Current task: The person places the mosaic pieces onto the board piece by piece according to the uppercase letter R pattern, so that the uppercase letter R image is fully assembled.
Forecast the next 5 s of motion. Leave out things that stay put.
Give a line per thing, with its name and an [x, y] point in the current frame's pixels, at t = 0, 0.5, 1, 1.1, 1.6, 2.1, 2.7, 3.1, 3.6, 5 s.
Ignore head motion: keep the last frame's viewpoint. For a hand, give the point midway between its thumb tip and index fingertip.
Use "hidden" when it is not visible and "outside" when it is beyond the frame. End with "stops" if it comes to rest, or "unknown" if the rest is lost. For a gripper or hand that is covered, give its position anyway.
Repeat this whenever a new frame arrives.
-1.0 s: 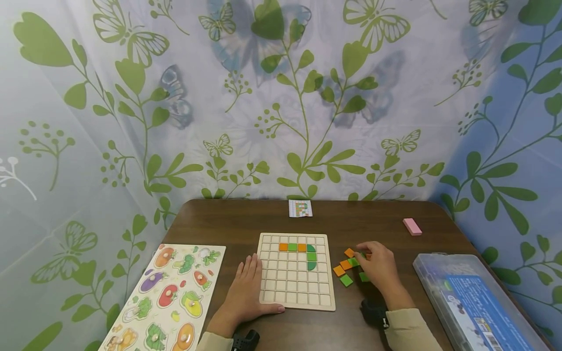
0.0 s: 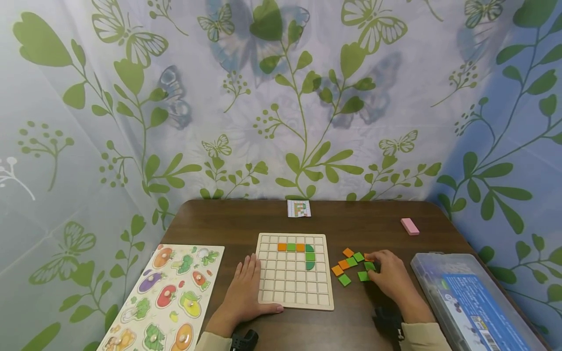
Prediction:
orange square mosaic tile: hidden [373, 275] [373, 274] [373, 274] [373, 274] [372, 273] [372, 271] [358, 269] [329, 269] [301, 263]
right hand: [372, 267] [374, 276] [374, 279] [374, 279] [374, 279] [372, 277] [372, 275] [356, 273] [328, 273] [302, 268]

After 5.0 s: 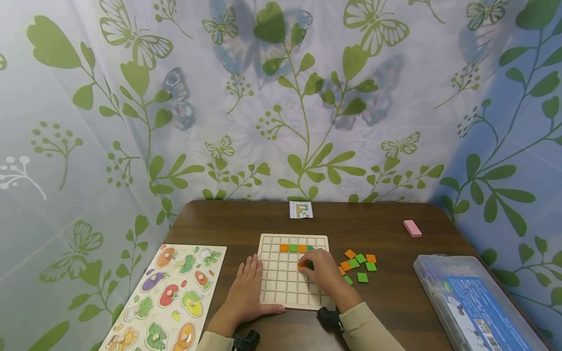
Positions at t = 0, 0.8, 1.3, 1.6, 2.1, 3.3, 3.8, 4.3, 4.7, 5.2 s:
right hand: [304, 269] [314, 267] [332, 264] [341, 263] [356, 262] [360, 272] [360, 278] [363, 280] [362, 279] [358, 276]

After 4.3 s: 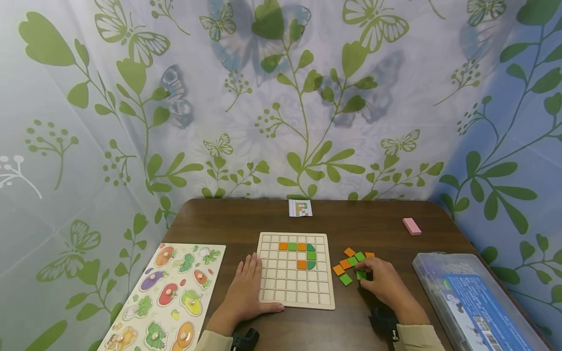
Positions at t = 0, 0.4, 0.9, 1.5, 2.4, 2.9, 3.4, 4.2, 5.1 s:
green square mosaic tile: [361, 275] [360, 274] [356, 272] [322, 266] [292, 262] stops
right hand: [363, 278] [362, 277] [357, 275] [322, 270] [292, 267] [292, 268] [297, 269] [333, 266] [364, 262]

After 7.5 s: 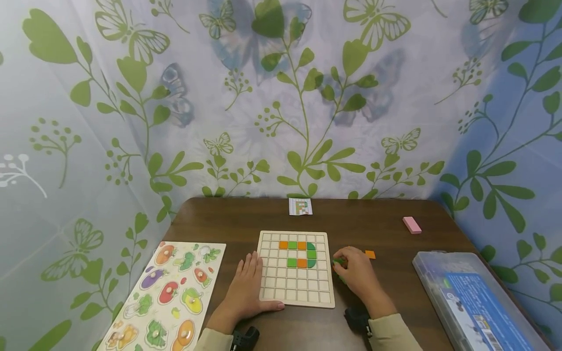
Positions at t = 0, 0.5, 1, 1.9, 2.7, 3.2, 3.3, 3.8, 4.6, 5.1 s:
green square mosaic tile: [340, 260] [305, 255] [283, 252] stops
right hand: [338, 264] [304, 260] [284, 256] [286, 257] [318, 251] [350, 246] [354, 246] [364, 250] [367, 253] [371, 257]

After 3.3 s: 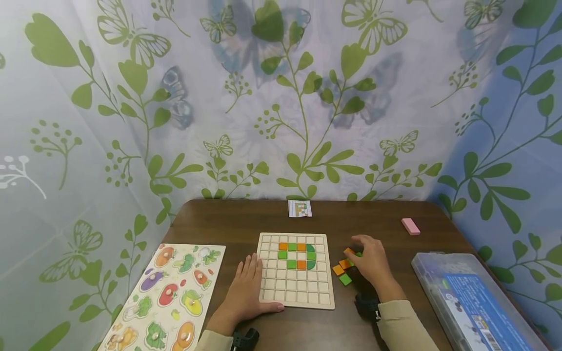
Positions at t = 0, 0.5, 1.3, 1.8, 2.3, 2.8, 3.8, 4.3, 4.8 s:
orange square mosaic tile: [369, 255] [369, 255] [369, 256] [370, 256] [371, 256] [370, 255] [329, 254] [304, 259] [286, 262]
right hand: [353, 247] [364, 251] [366, 254] [370, 258] [371, 259] [370, 260] [327, 258] [302, 264] [284, 268]

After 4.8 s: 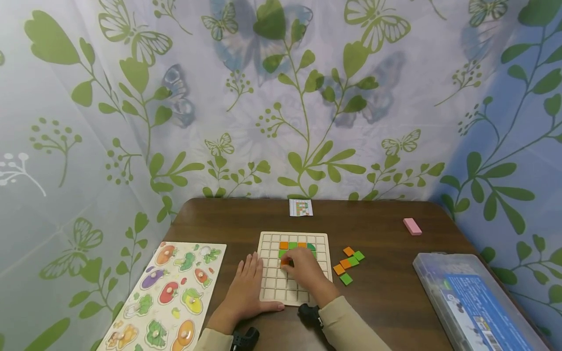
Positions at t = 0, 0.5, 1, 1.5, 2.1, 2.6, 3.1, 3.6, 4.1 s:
right hand: [285, 267] [282, 266] [286, 267] [302, 265] [331, 263] [343, 268] [347, 272] [345, 276] [345, 280]

